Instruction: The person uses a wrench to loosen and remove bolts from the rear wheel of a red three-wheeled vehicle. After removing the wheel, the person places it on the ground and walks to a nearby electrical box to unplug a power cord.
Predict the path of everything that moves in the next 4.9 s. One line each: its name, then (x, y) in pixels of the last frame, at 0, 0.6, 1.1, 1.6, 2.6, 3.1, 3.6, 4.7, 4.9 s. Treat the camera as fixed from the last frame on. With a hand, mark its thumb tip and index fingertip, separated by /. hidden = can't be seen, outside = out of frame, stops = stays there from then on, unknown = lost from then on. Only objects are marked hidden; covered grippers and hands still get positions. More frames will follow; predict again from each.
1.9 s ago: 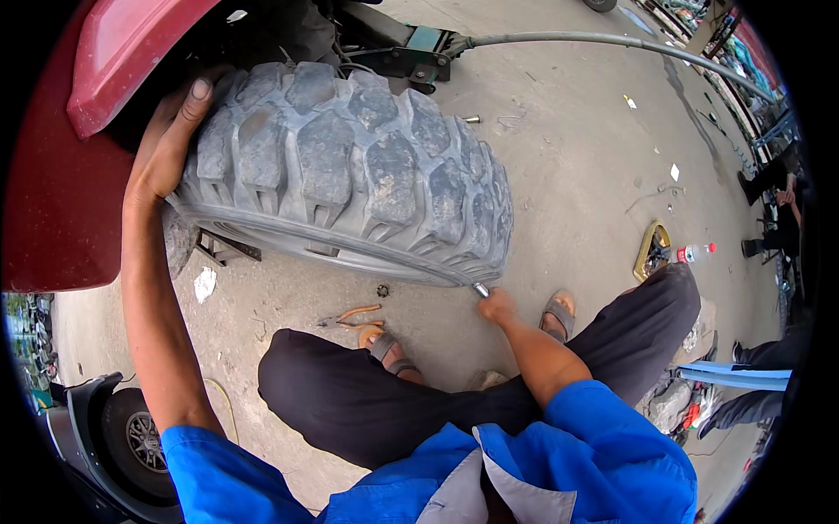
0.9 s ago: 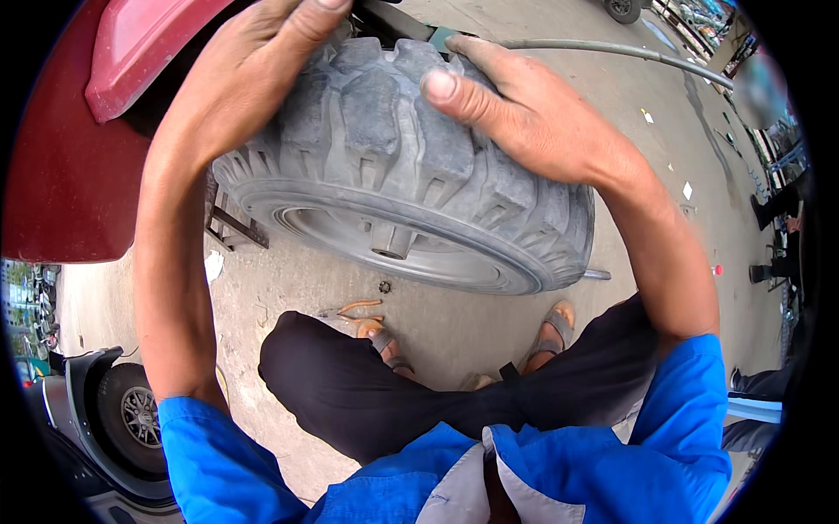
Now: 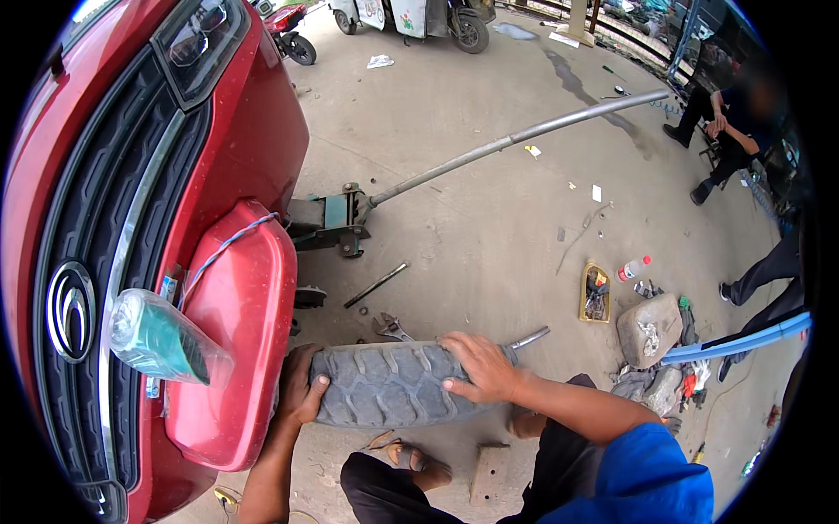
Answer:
wheel with knobby tire: (400, 384) (403, 393) (406, 398) (402, 403) (456, 407) (512, 431) (584, 439) (627, 384) (629, 383)
left hand: (332, 380)/(319, 347) (354, 364)/(339, 357) (357, 369)/(341, 362) (358, 381)/(344, 370) (518, 389)/(493, 375) (531, 422)/(512, 395) (636, 440)/(623, 416) (684, 328)/(664, 318) (687, 329)/(666, 322)
right hand: (446, 386)/(449, 342) (444, 369)/(454, 356) (451, 376)/(458, 362) (450, 399)/(460, 385) (560, 410)/(567, 400) (599, 438)/(596, 431) (637, 444)/(644, 432) (680, 409)/(677, 412) (681, 411)/(678, 416)

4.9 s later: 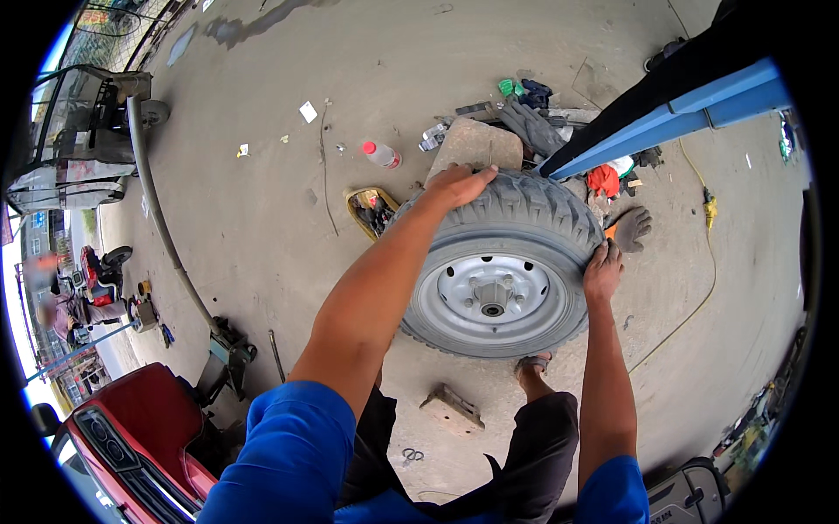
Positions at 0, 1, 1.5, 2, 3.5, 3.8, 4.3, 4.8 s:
wheel with knobby tire: (496, 262) (526, 238) (526, 238) hidden hidden hidden hidden hidden
three-wheeled scooter with enclosed canopy: (81, 138) (81, 138) (81, 138) (81, 138) (81, 138) (63, 138) (68, 148) (65, 153)
left hand: (494, 166)/(467, 171) (222, 378)/(228, 380) (204, 356)/(213, 359) (158, 260)/(159, 282) (40, 164)/(36, 175) (32, 179)/(32, 197) stops
right hand: (600, 243)/(609, 240) (622, 398)/(622, 392) (467, 232)/(472, 235) (472, 34)/(469, 35) (136, 62)/(139, 63) (119, 94)/(125, 94) (131, 103)/(135, 103) (130, 96)/(133, 97)

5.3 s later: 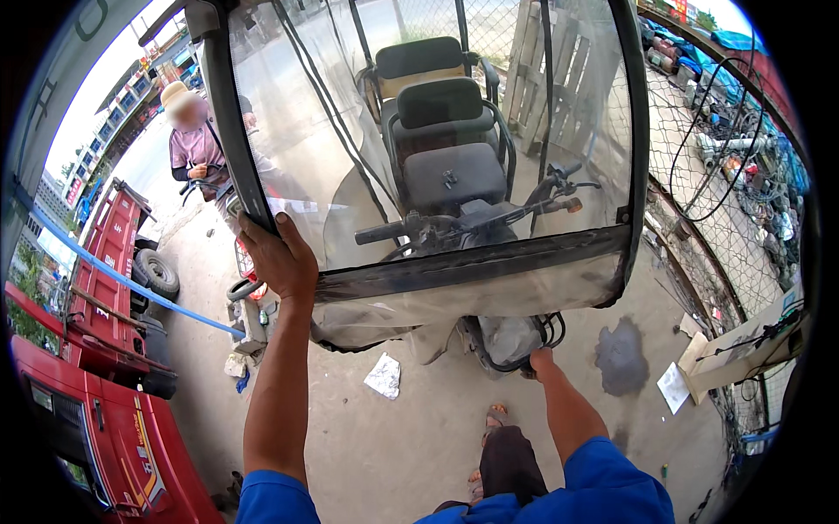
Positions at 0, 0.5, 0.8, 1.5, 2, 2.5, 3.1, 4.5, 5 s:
three-wheeled scooter with enclosed canopy: (433, 190) (420, 134) (422, 109) (433, 69) (429, 49) (429, 36) (411, 25) (411, 18) (411, 18)
left hand: (280, 212)/(240, 210) (293, 138)/(264, 140) (321, 103)/(291, 107) (377, 59)/(350, 57) (387, 44)/(364, 43) (395, 33)/(376, 31) (384, 30)/(367, 28) (422, 1)/(416, 1) (428, 5)/(422, 6)
right hand: (529, 350)/(527, 352) (459, 314)/(463, 313) (453, 278)/(453, 278) (472, 203)/(470, 207) (468, 169)/(467, 173) (469, 145)/(466, 144) (460, 114)/(457, 112) (460, 93)/(458, 95) (471, 91)/(469, 95)

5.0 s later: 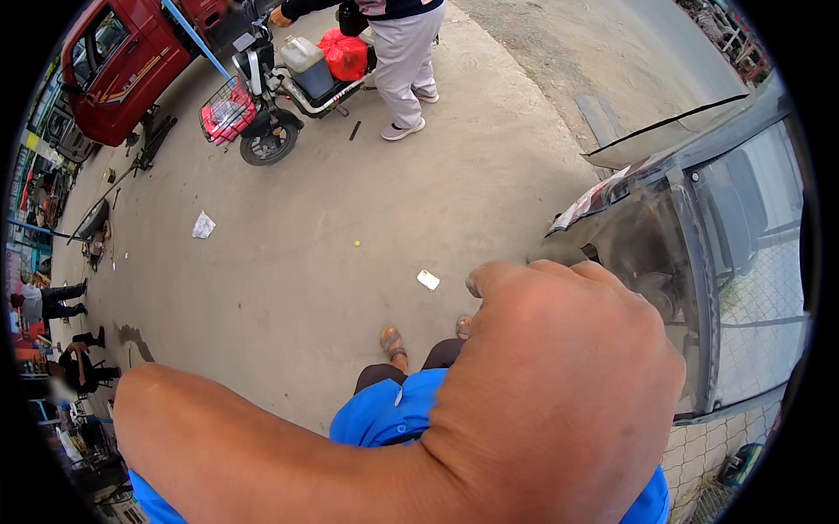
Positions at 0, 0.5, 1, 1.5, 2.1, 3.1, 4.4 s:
left hand: (533, 450)/(545, 401) (606, 468)/(598, 430) (238, 473)/(229, 461) (218, 502)/(207, 505) (206, 501)/(206, 503) (215, 512)/(221, 513) (151, 473)/(157, 472)
right hand: (572, 360)/(565, 356) (584, 275)/(577, 275) (557, 242)/(554, 246) (513, 261)/(513, 265) (365, 317)/(367, 320) (179, 392)/(180, 393) (110, 397)/(111, 396)

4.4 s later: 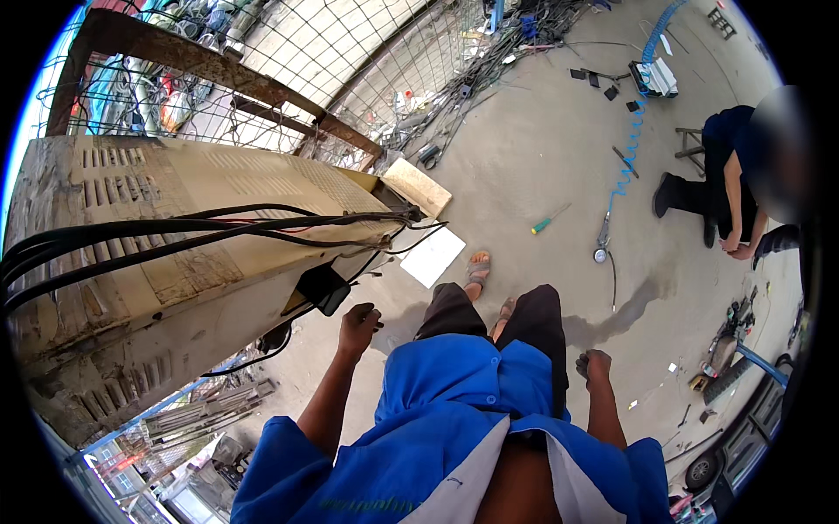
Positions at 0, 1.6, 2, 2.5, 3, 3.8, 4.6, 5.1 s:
looped black power cables: (170, 233) (134, 104) (199, 66) (221, 38) outside outside (412, 111) (462, 258)
left hand: (374, 312)/(373, 305) (97, 383)/(89, 372) (71, 428)/(66, 418) unknown
right hand: (588, 351)/(585, 352) (76, 219)/(55, 189) unknown

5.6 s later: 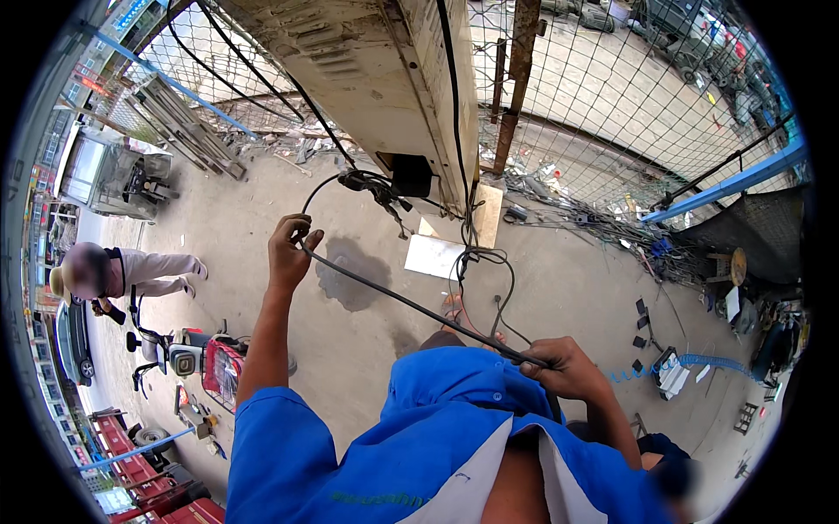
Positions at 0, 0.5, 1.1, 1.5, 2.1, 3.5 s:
looped black power cables: (446, 321) (442, 331) (457, 321) (472, 340) (533, 354) (650, 383)
bundle of black charging plugs: (375, 190) (375, 190) (343, 203) (311, 218) (277, 201) (411, 204)
left hand: (319, 233)/(310, 226) (367, 212)/(348, 190) (360, 206)/(362, 195) (274, 200)/(300, 198) (274, 202)/(288, 202) (569, 357)/(575, 342)
right hand: (520, 370)/(517, 360) (503, 371)/(499, 357) (517, 364)/(514, 354) (508, 363)/(506, 357) (587, 372)/(586, 370) (715, 375)/(685, 359)

